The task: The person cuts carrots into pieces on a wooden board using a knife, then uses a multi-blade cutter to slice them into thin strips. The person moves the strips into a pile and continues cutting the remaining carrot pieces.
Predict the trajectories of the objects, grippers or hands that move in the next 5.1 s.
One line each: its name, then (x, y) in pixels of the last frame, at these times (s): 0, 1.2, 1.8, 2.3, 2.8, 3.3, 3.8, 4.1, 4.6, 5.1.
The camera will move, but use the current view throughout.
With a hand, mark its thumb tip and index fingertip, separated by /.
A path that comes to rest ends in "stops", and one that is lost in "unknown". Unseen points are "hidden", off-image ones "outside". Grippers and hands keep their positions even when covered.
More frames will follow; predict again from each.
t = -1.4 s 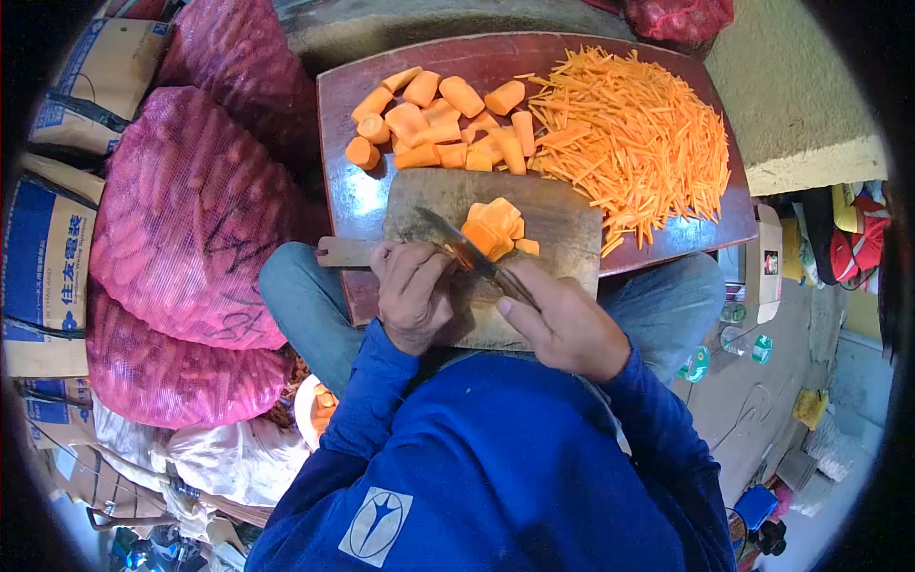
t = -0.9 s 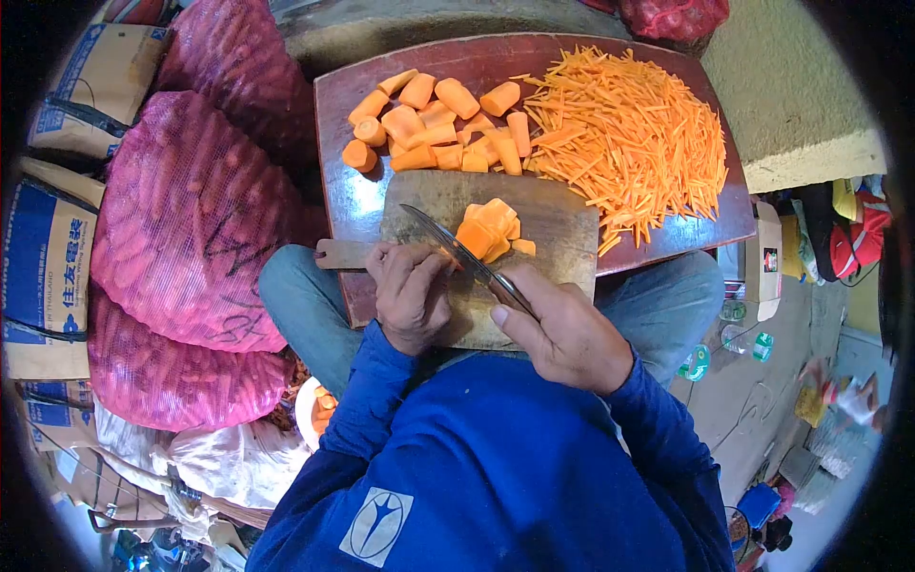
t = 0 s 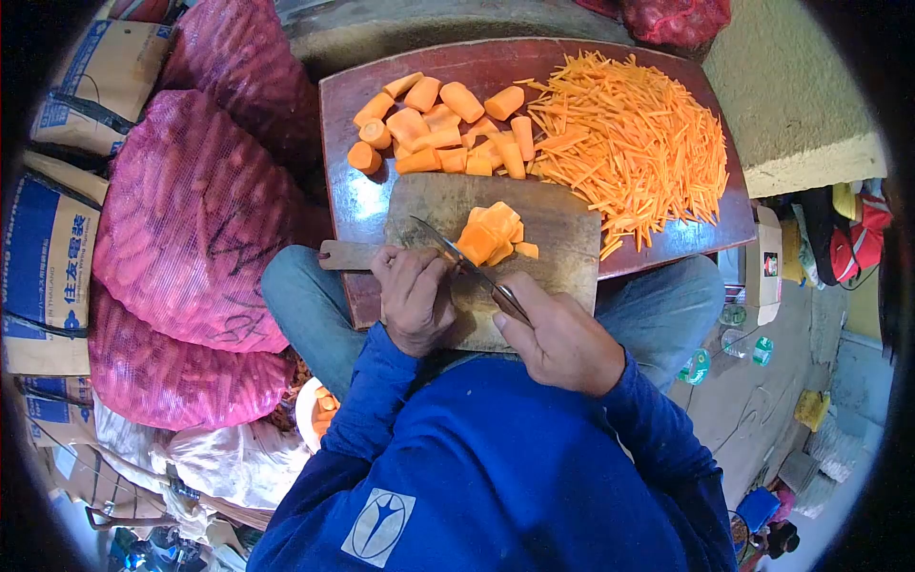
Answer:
cleaver with wooden handle: (472, 267) (541, 276) (534, 203) (533, 260) (550, 211) (539, 255) (536, 268) (530, 271) (530, 293) (523, 290)
bunch of short carrot slices: (492, 232) (492, 222) (484, 138) (471, 148) stops
tapered carrot chunk: (436, 139) (436, 139) hidden hidden hidden (430, 124) (473, 247) stops
left hand: (441, 280)/(446, 259) (494, 254)/(486, 200) (483, 166)/(488, 118) (434, 138)/(441, 127) (432, 134)/(452, 120) (432, 126)/(441, 96) (483, 256)/(478, 228) (484, 264)/(474, 242) (467, 274)/(474, 247) (469, 280)/(476, 248)
right hand: (501, 319)/(510, 301) (561, 264)/(541, 276) (550, 183)/(532, 199) (567, 282)/(556, 278) (568, 253)/(565, 234) (555, 292)/(543, 274) (553, 310)/(549, 287) (550, 312)/(546, 295) (555, 357)/(554, 299) (554, 356)/(552, 298)

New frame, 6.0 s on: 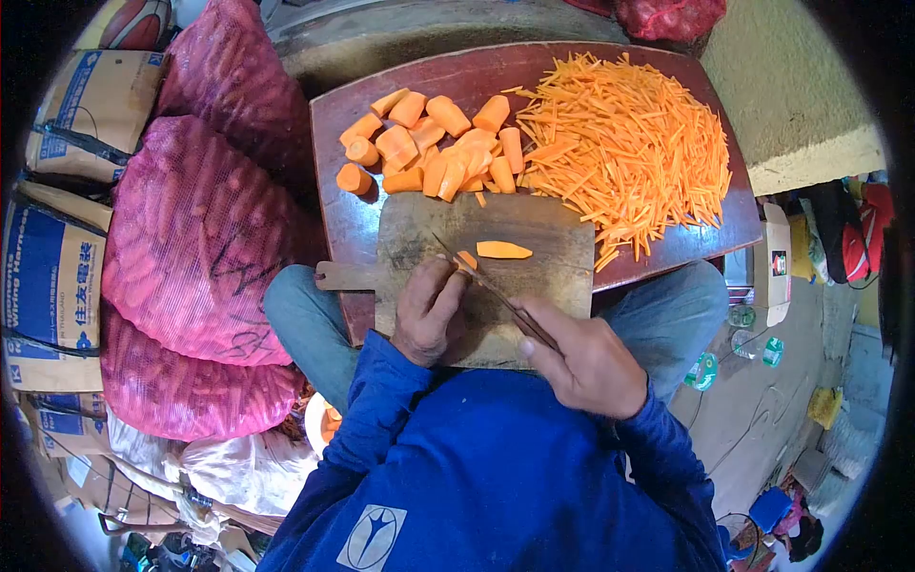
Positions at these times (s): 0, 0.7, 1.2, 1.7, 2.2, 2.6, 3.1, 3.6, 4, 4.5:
cleaver with wooden handle: (493, 292) (489, 299) (477, 269) (491, 301) (485, 300) (474, 272) (483, 298) (474, 288) (487, 286) (483, 303)
left hand: (455, 298)/(462, 272) (456, 307)/(462, 272) (454, 292)/(461, 272) (452, 306)/(457, 273) (451, 308)/(454, 277) (451, 288)/(459, 275) (454, 317)/(454, 275) (447, 306)/(453, 279) (452, 291)/(458, 274) (461, 320)/(453, 275)
right hand: (524, 348)/(520, 299) (521, 364)/(519, 305) (495, 311)/(493, 274) (528, 368)/(523, 313) (519, 360)/(513, 304) (496, 312)/(495, 276) (517, 358)/(512, 304) (509, 342)/(503, 296) (515, 337)/(511, 292) (521, 366)/(513, 312)

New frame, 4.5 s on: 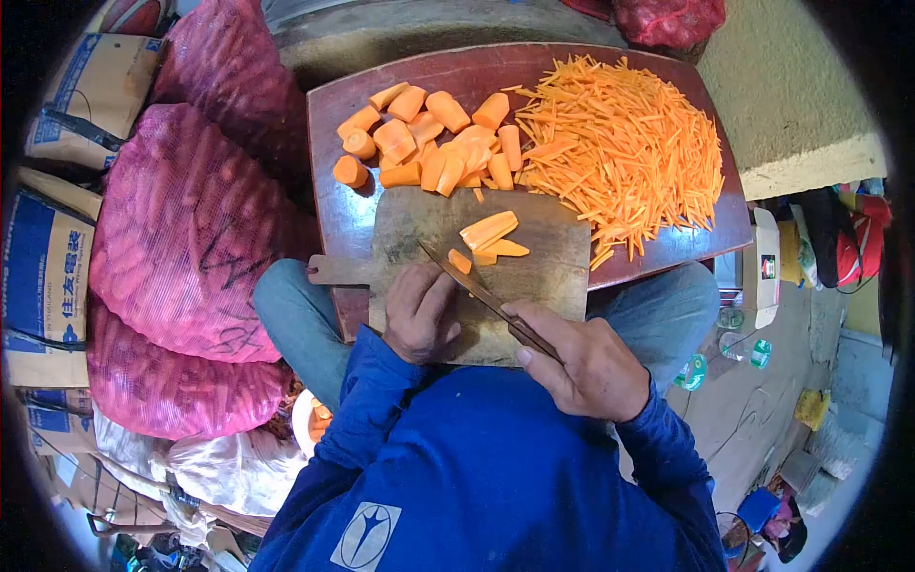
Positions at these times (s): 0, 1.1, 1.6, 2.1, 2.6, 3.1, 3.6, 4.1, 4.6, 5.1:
cleaver with wooden handle: (485, 297) (501, 254) (572, 301) (495, 307) (486, 310) (487, 307) (488, 312) (471, 303) (572, 295) (529, 281)
tapered carrot chunk: (459, 262) (463, 257) (461, 250) (432, 265) (433, 275) (434, 274) (432, 273) (441, 273) hidden hidden
bunch of long carrot slices: (490, 235) (490, 235) (490, 235) (490, 235) (490, 235) (490, 235) (490, 235) (490, 235) (485, 242) (479, 208)
left hand: (458, 316)/(452, 270) (462, 277)/(455, 256) (463, 266)/(457, 234) (439, 281)/(428, 268) (438, 291)/(429, 267) (437, 288)/(425, 272) (435, 285)/(427, 272) (437, 287)/(427, 272) (464, 288)/(452, 251) (470, 241)/(472, 205)
right hand: (522, 362)/(515, 307) (525, 291)/(513, 264) (598, 302)/(579, 305) (529, 362)/(525, 327) (519, 355)/(510, 323) (520, 360)/(509, 319) (523, 365)/(516, 327) (500, 348)/(500, 322) (590, 306)/(575, 295) (548, 264)/(530, 272)

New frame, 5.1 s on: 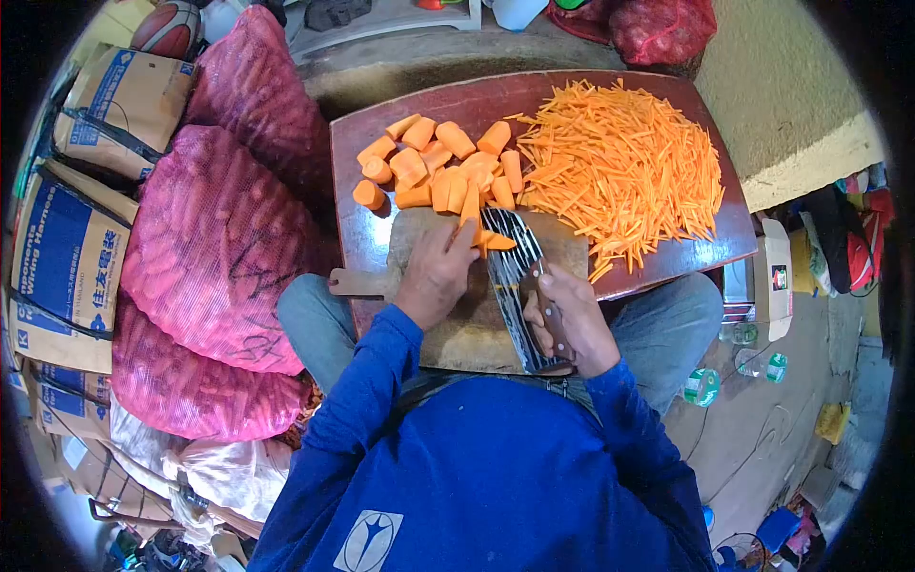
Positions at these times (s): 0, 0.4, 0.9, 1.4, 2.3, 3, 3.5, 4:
cleaver with wooden handle: (525, 289) (513, 213) (521, 282) (522, 288) (509, 300) (516, 291) (506, 293) (485, 282)
bunch of long carrot slices: (479, 225) (459, 160) (445, 167) stops
oblong carrot chunk: (412, 196) (416, 194) (421, 192) (421, 191) (452, 268) (458, 263) stops
left hand: (473, 256)/(474, 222) (449, 190)/(443, 161) (419, 208)/(421, 182) (427, 206)/(422, 182) (455, 284)/(459, 241) (461, 276)/(459, 262) (446, 288)/(459, 257) (453, 282)/(458, 259)
right hand: (541, 272)/(526, 281) (517, 206)/(510, 219) (541, 313)/(529, 295) (535, 323)/(527, 292) (525, 335)/(520, 307) (536, 333)/(530, 304) (533, 341)/(527, 312) (503, 314)/(506, 301)

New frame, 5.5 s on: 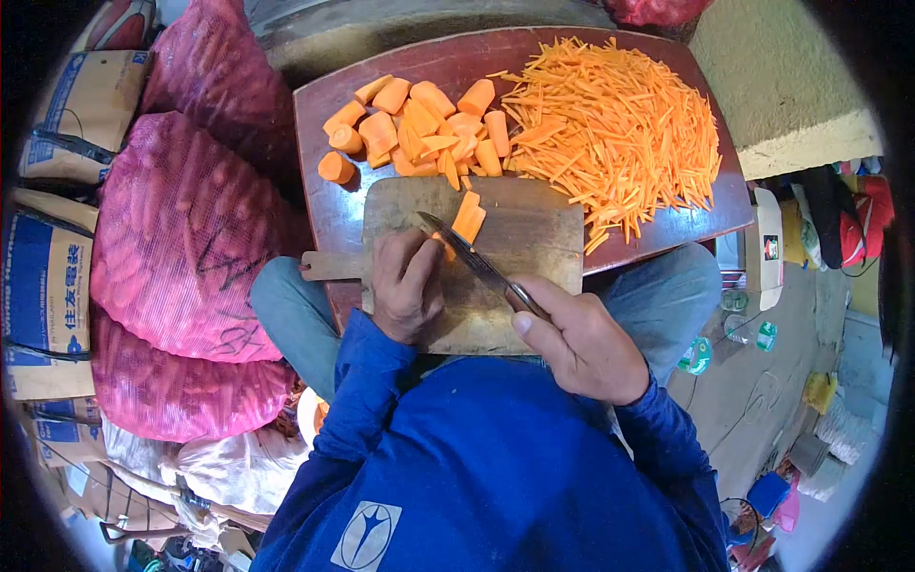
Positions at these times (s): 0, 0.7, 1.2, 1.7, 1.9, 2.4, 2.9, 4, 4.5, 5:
cleaver with wooden handle: (480, 266) (467, 263) (475, 267) (471, 269) (472, 265) (472, 270) (470, 271) (516, 273) (526, 301) (545, 301)
left hand: (434, 264)/(437, 239) (427, 263)/(437, 239) (432, 271)/(434, 243) (433, 256)/(436, 244) (430, 262)/(431, 245) (432, 265)/(429, 246) (425, 269)/(426, 250) (439, 257)/(431, 238) (450, 258)/(446, 245) (453, 252)/(448, 241)
right hand: (520, 319)/(513, 292) (490, 299)/(487, 283) (510, 317)/(502, 290) (493, 307)/(489, 289) (499, 310)/(493, 290) (504, 321)/(497, 291) (500, 319)/(496, 297) (537, 317)/(535, 303) (547, 339)/(540, 319) (566, 323)/(552, 307)

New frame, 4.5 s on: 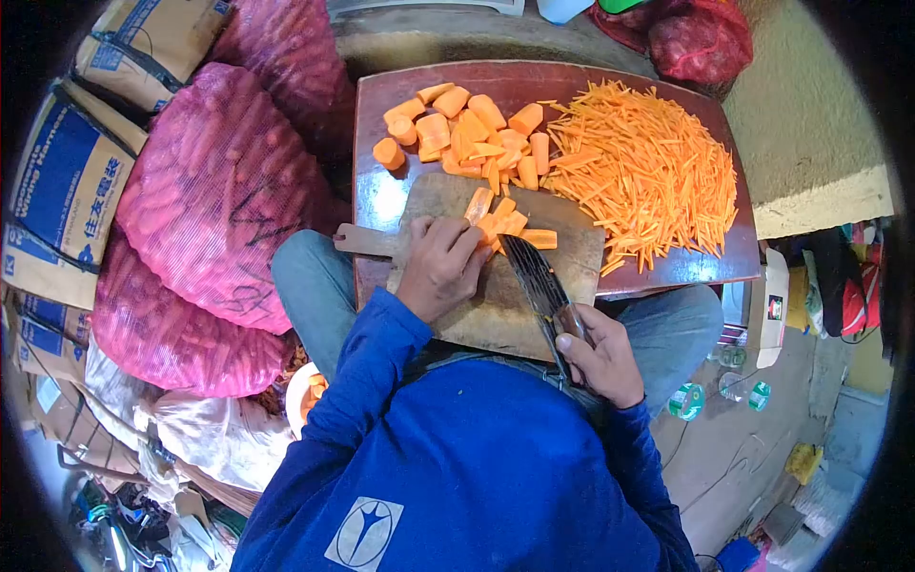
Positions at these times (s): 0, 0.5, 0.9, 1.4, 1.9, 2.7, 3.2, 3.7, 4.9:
cleaver with wooden handle: (545, 300) (561, 304) (572, 300) (546, 305) (523, 207) (514, 254) (524, 265) (520, 276) (500, 255)
bunch of rectangular carrot slices: (499, 222) (500, 224) (501, 223) (498, 222) (497, 171) (492, 151) stops
thick round carrot chunk: (389, 153) (389, 153) (389, 153) (389, 153) (387, 154) (410, 176) (478, 243) stops
left hand: (480, 253)/(480, 239) (484, 248)/(483, 235) (484, 249)/(482, 236) (479, 245)/(474, 228) (389, 151)/(387, 129) (412, 182)/(389, 136) (477, 259)/(475, 235) (467, 274)/(480, 234) (461, 270)/(477, 237)
right hand: (559, 338)/(554, 320) (578, 326)/(566, 312) (595, 316)/(578, 313) (580, 344)/(577, 319) (555, 223)/(545, 195) (540, 291)/(544, 258) (541, 318)/(546, 271) (543, 336)/(546, 276) (523, 310)/(526, 266)

